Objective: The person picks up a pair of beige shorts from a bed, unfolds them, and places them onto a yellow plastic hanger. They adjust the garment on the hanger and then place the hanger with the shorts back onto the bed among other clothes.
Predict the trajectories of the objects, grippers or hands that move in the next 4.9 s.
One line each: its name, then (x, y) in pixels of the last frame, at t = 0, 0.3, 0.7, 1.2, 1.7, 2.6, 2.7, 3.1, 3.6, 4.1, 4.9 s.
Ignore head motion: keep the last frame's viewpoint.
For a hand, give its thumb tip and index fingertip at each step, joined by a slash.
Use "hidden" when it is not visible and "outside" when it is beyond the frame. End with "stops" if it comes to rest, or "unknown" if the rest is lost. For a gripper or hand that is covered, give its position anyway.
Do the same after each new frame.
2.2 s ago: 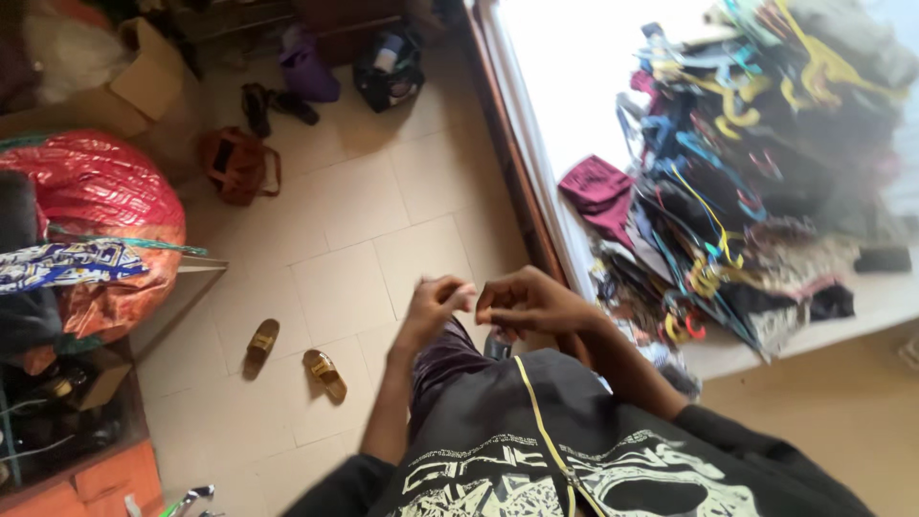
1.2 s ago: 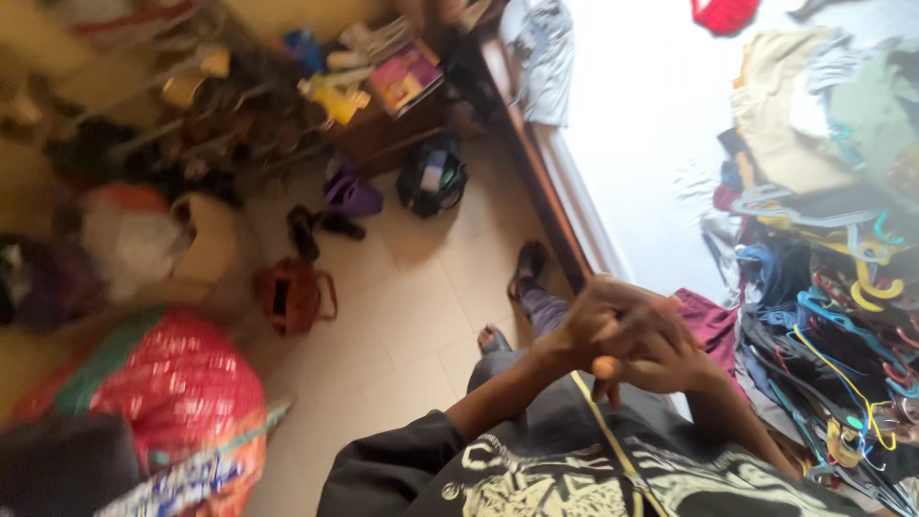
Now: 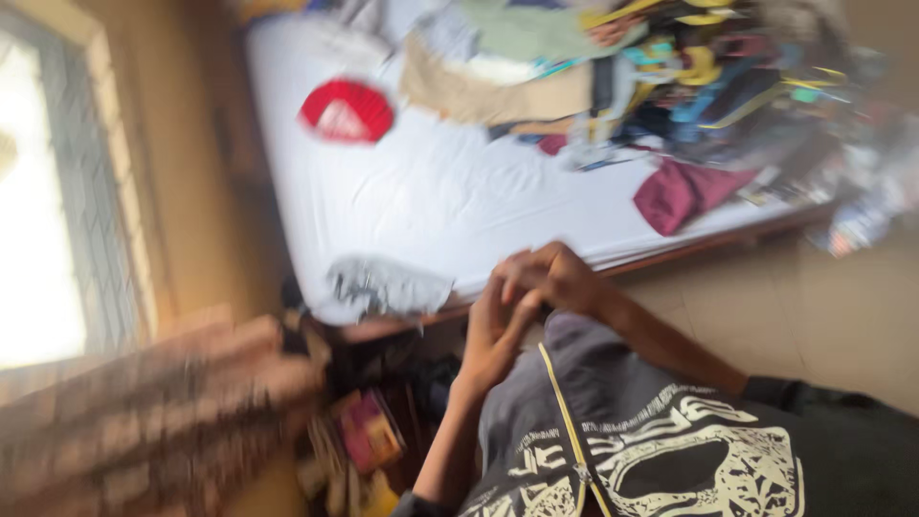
beige shorts: outside outside outside outside outside (581, 190) (598, 211) (593, 231) (570, 227) (534, 221) (593, 216)
yellow plastic hanger: (653, 14) (653, 14) (653, 14) (653, 14) outside (667, 77) (691, 104) (681, 157) (647, 175) (636, 179) (560, 225)
left hand: (542, 300)/(528, 262) (541, 271)/(550, 273) (611, 209)/(618, 218) (648, 211)/(652, 203) (585, 202)/(579, 193) (494, 232)/(542, 221) (495, 240)/(535, 228) (532, 251)/(536, 259) (583, 177)/(585, 186) (452, 203)/(457, 222) (460, 219)/(471, 199)
right hand: (505, 265)/(510, 296) (567, 278)/(548, 291) (658, 251)/(632, 266) (716, 75)/(705, 65) outside outside outside/(851, 13) (783, 111)/(788, 135) (700, 150)/(701, 131) (715, 149)/(701, 152) (654, 152)/(640, 141)

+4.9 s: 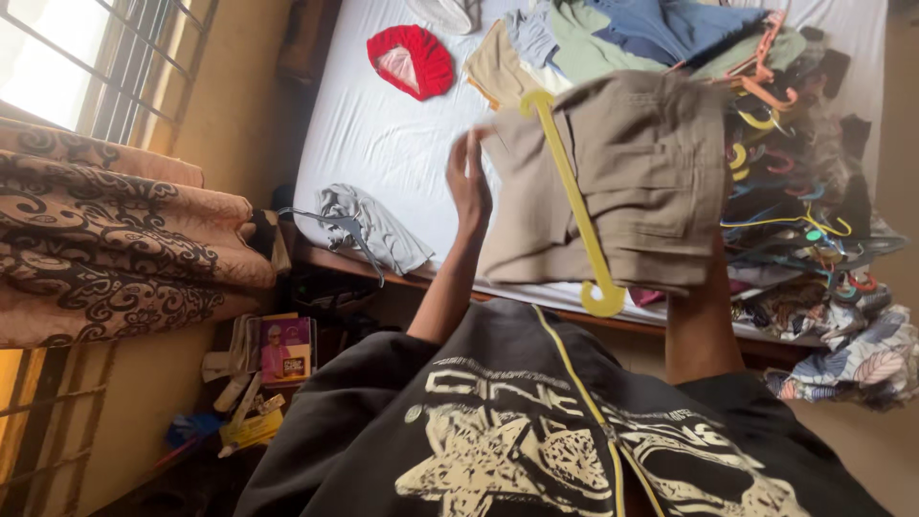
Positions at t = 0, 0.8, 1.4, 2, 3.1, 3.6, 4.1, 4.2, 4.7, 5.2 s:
beige shorts: (603, 184) (611, 199) (612, 221) (493, 192) (439, 296) (462, 278) (570, 306) (588, 312) (469, 338) (491, 390)
yellow plastic hanger: (572, 194) (589, 205) (562, 243) (747, 247) (518, 215) stops
left hand: (484, 143)/(501, 140) (532, 213)/(556, 208) (454, 191)/(475, 172) (344, 194)/(354, 181) (414, 292)/(404, 275) (452, 287)/(457, 261) (477, 291)/(464, 284) (485, 289)/(471, 288) (505, 395)/(490, 365) (385, 367)/(377, 371)
right hand: (679, 132)/(672, 123) (655, 328)/(659, 284) (656, 341)/(652, 311) (779, 172)/(779, 159) (549, 173)/(551, 165) (479, 259)/(483, 256) (628, 339)/(636, 350) (659, 338)/(670, 339) (517, 383)/(527, 335) (652, 417)/(631, 396)

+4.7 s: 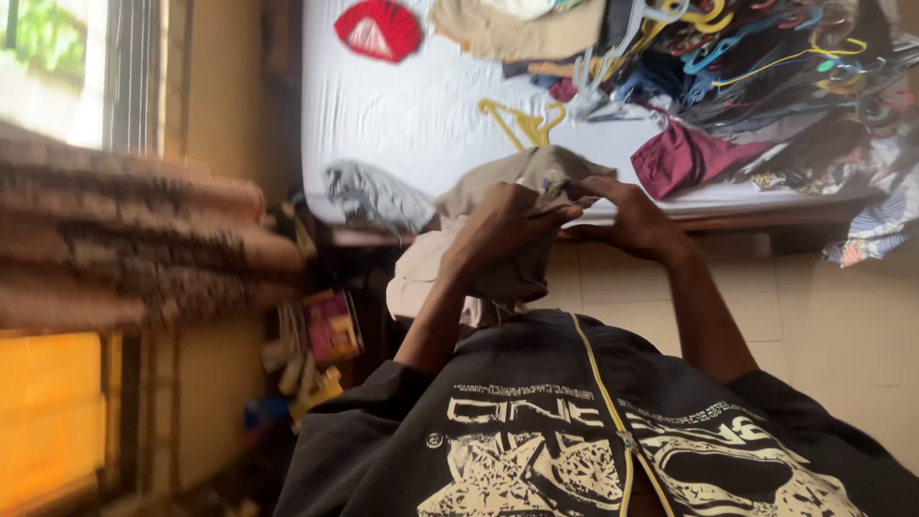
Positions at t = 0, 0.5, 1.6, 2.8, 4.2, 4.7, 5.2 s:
beige shorts: (517, 208) (554, 266) (617, 257) (608, 357) (739, 332) (631, 307) (565, 252)
left hand: (572, 212)/(547, 206) (451, 244)/(444, 253) (466, 264)/(464, 256) (475, 337)/(479, 329) (732, 311)/(729, 279) (646, 251)/(638, 242) (509, 244)/(503, 241)
right hand: (573, 231)/(571, 185) (705, 229)/(681, 215) (794, 183)/(790, 178) (751, 324)/(751, 314) (770, 288)/(752, 275) (622, 302)/(668, 245) (598, 194)/(601, 167)

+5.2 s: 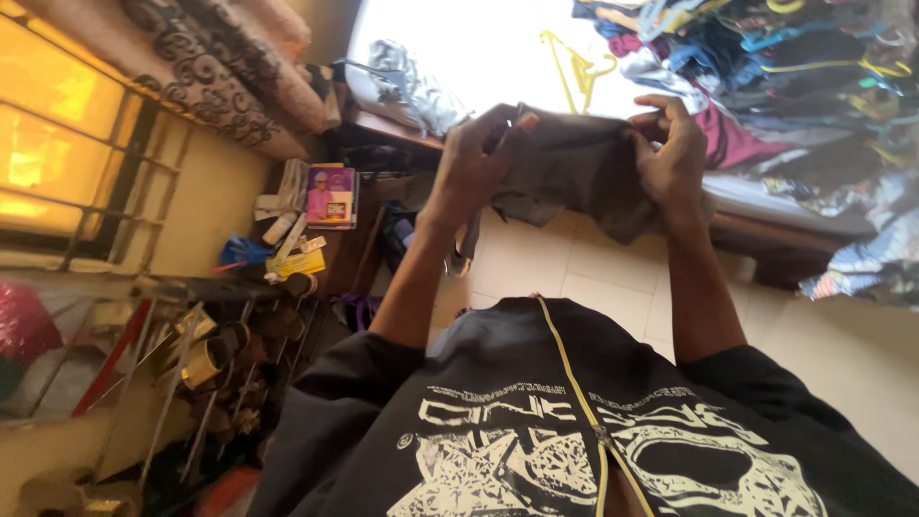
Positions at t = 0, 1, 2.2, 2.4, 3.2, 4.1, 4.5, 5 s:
beige shorts: (574, 169) (541, 262) (510, 226) (492, 225) (526, 174) (574, 176) (549, 258) (578, 249)
left hand: (525, 126)/(520, 128) (527, 212)/(525, 200) (486, 170)/(489, 173) (491, 153)/(493, 158) (426, 133)/(418, 128) (428, 201)/(433, 200) (427, 208)/(425, 202) (567, 256)/(569, 228)
right hand: (628, 133)/(641, 103) (509, 272)/(500, 252) (559, 226)/(563, 209) (540, 217)/(561, 193) (634, 191)/(634, 177) (700, 239)/(688, 228) (695, 214)/(677, 200) (635, 237)/(622, 218)

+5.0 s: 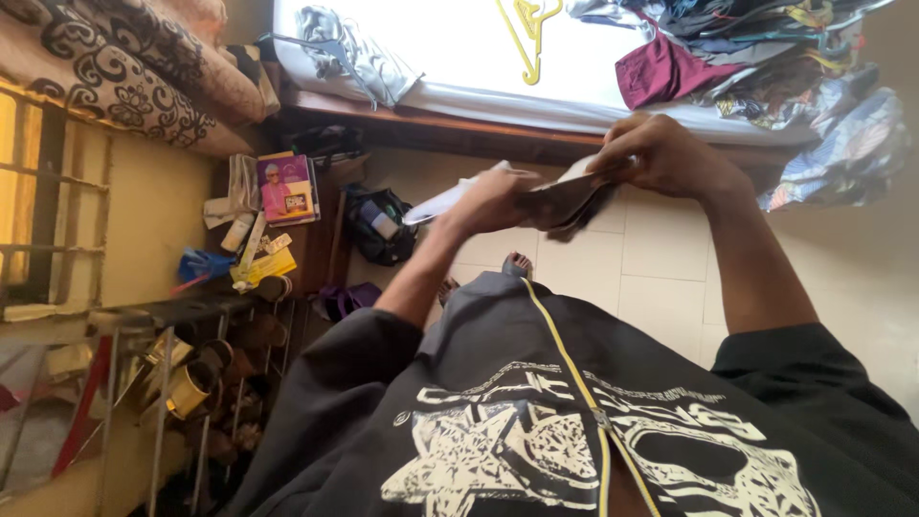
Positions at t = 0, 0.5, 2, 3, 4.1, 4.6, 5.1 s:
beige shorts: (553, 201) (522, 201) (471, 208) (504, 203) (693, 195) outside outside
left hand: (544, 210)/(541, 182) (564, 173)/(551, 177) (506, 169)/(494, 180) (512, 210)/(488, 212) (710, 205)/(681, 185) (676, 52)/(693, 34) outside
right hand: (607, 180)/(592, 162) (563, 209)/(555, 196) (518, 212)/(515, 201) (457, 261)/(455, 245) (742, 189)/(745, 179) outside outside

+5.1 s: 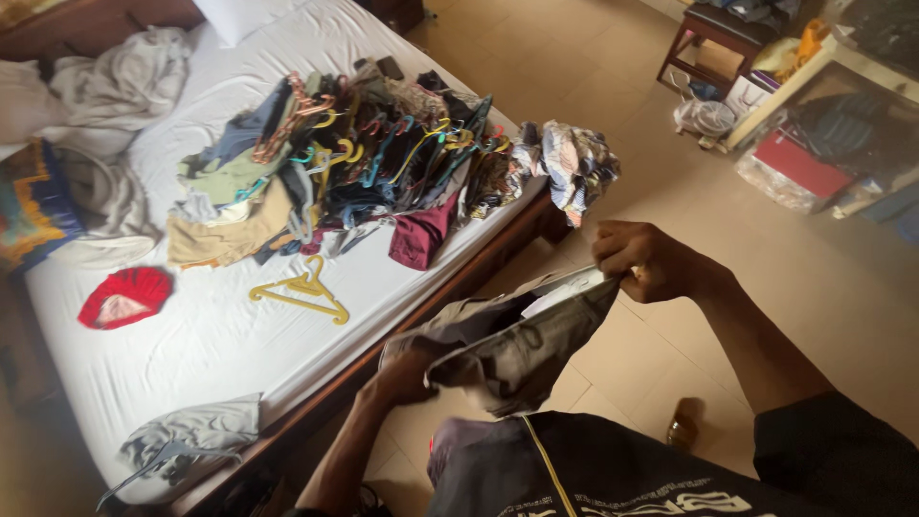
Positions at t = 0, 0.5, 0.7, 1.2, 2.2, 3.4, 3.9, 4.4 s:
beige shorts: (517, 345) (556, 271) (595, 232) (681, 125) (776, 65) (647, 66) (643, 56) (638, 46)
left hand: (437, 390)/(449, 363) (449, 260)/(466, 249) (487, 232)/(495, 225) (577, 142)/(581, 130) (683, 79)/(684, 73) (632, 58)/(621, 61) unknown
right hand: (625, 272)/(625, 273) (705, 228)/(703, 222) (746, 194)/(737, 185) (848, 78)/(840, 69) (905, 49)/(903, 41) outside outside outside

